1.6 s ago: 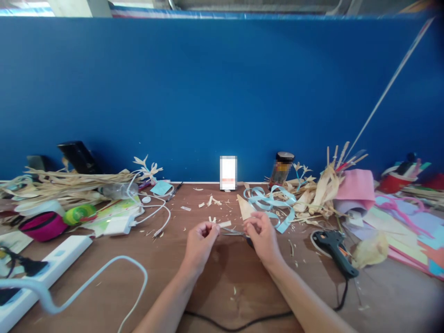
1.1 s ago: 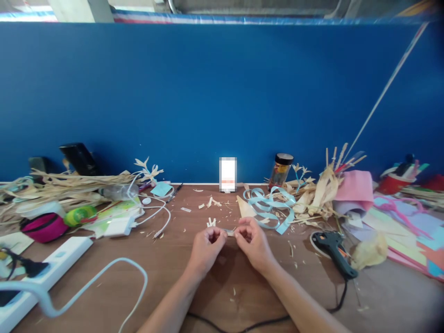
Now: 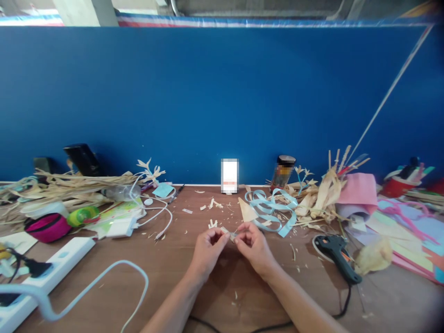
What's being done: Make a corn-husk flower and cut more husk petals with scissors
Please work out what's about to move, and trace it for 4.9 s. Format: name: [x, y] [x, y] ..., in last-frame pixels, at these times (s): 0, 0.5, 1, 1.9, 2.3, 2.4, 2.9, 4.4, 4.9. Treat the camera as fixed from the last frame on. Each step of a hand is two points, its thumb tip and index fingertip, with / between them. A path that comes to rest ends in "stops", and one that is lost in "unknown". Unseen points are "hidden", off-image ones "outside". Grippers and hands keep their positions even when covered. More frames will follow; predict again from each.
black-handled scissors: hidden hidden [246, 238] [249, 225] [238, 241] [235, 246] [247, 226] [235, 240] [234, 239]
small corn-husk strip: [228, 233] [228, 231] [214, 223] [213, 222] [212, 221] [211, 221] [230, 231] [209, 221] [209, 219]
left hand: [229, 234]/[228, 240] [229, 233]/[228, 240] [219, 227]/[217, 228] [217, 227]/[214, 226] [216, 227]/[214, 225] [216, 227]/[214, 225] [232, 237]/[230, 238] [211, 225]/[208, 221] [211, 224]/[211, 222]
right hand: [236, 239]/[239, 231] [239, 238]/[240, 229] [255, 242]/[255, 241] [251, 229]/[249, 227] [233, 246]/[231, 232] [231, 250]/[228, 237] [239, 236]/[243, 221] [237, 242]/[228, 240] [234, 248]/[228, 240]

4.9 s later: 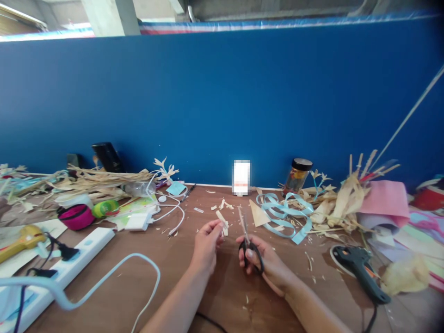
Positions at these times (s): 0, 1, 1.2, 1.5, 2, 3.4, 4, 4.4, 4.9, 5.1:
black-handled scissors: [247, 241] [256, 236] [257, 235] [248, 248] [245, 252] [249, 253] stops
small corn-husk strip: [221, 219] [241, 235] [241, 234] [218, 221] stops
left hand: [224, 224]/[223, 222] [246, 240]/[245, 244] [243, 238]/[242, 242] [221, 223]/[221, 225] [221, 224]/[222, 225] [224, 224]/[223, 228] [226, 226]/[226, 227] stops
right hand: [247, 250]/[241, 242] [247, 245]/[250, 232] [248, 244]/[249, 232] [256, 248]/[239, 252] [253, 253]/[236, 262] [251, 252]/[239, 259] [251, 249]/[240, 259] [254, 246]/[240, 257] stops

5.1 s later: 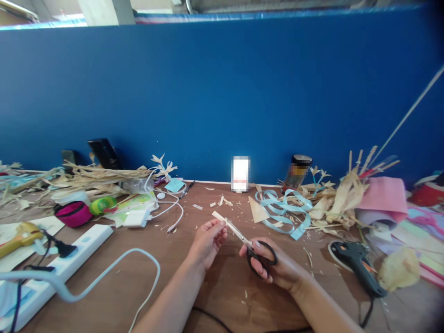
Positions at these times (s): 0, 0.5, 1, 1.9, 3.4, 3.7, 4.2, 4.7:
black-handled scissors: [250, 246] [251, 246] [250, 235] [258, 257] stops
small corn-husk strip: [219, 217] [219, 217] [206, 215] [240, 230] [249, 233] [248, 234] [246, 236] [242, 240]
left hand: [226, 222]/[225, 223] [225, 222]/[224, 223] [212, 218]/[210, 218] [241, 234]/[241, 237] [249, 241]/[250, 239] [245, 236]/[246, 237] [244, 236]/[247, 238] [241, 233]/[243, 238]
right hand: [252, 241]/[241, 253] [252, 241]/[242, 254] [251, 249]/[253, 237] [244, 241]/[242, 238] [248, 236]/[250, 240] [250, 236]/[249, 242] [248, 238]/[246, 246] [248, 238]/[250, 247]

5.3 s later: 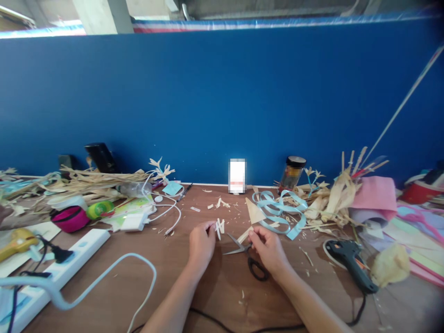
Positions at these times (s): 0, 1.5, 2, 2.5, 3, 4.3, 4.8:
black-handled scissors: [248, 253] [248, 253] [250, 248] [251, 241] [235, 245] [231, 249] [233, 249]
small corn-husk strip: [245, 236] [235, 228] [222, 222] [216, 217] [219, 219] stops
left hand: [216, 225]/[220, 224] [237, 234]/[236, 238] [225, 226]/[223, 225] stops
right hand: [250, 231]/[251, 241] [253, 230]/[253, 238] [258, 258]/[257, 250] [264, 244]/[260, 245] [236, 252]/[233, 243] [235, 252]/[233, 251] [235, 253]/[234, 251]

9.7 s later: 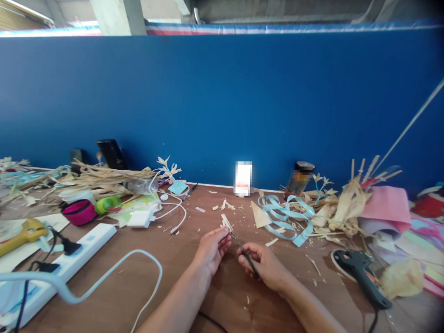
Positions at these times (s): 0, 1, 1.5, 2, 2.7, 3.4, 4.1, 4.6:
black-handled scissors: [243, 252] [243, 257] [248, 246] [255, 245] stops
small corn-husk strip: [226, 222] [223, 222] [220, 217] [216, 214] [227, 216] [217, 212] [221, 214] [250, 233]
left hand: [228, 229]/[228, 229] [224, 227]/[225, 226] [223, 225]/[221, 222] [218, 221]/[217, 216] [228, 225]/[226, 221] [218, 220]/[215, 216] [222, 222]/[220, 218] [247, 241]/[243, 234]
right hand: [239, 257]/[238, 256] [240, 264]/[239, 255] [258, 261]/[257, 251] [266, 259]/[261, 248] [267, 259]/[263, 250] [268, 258]/[264, 249] [262, 247]/[265, 245] [251, 243]/[251, 246]

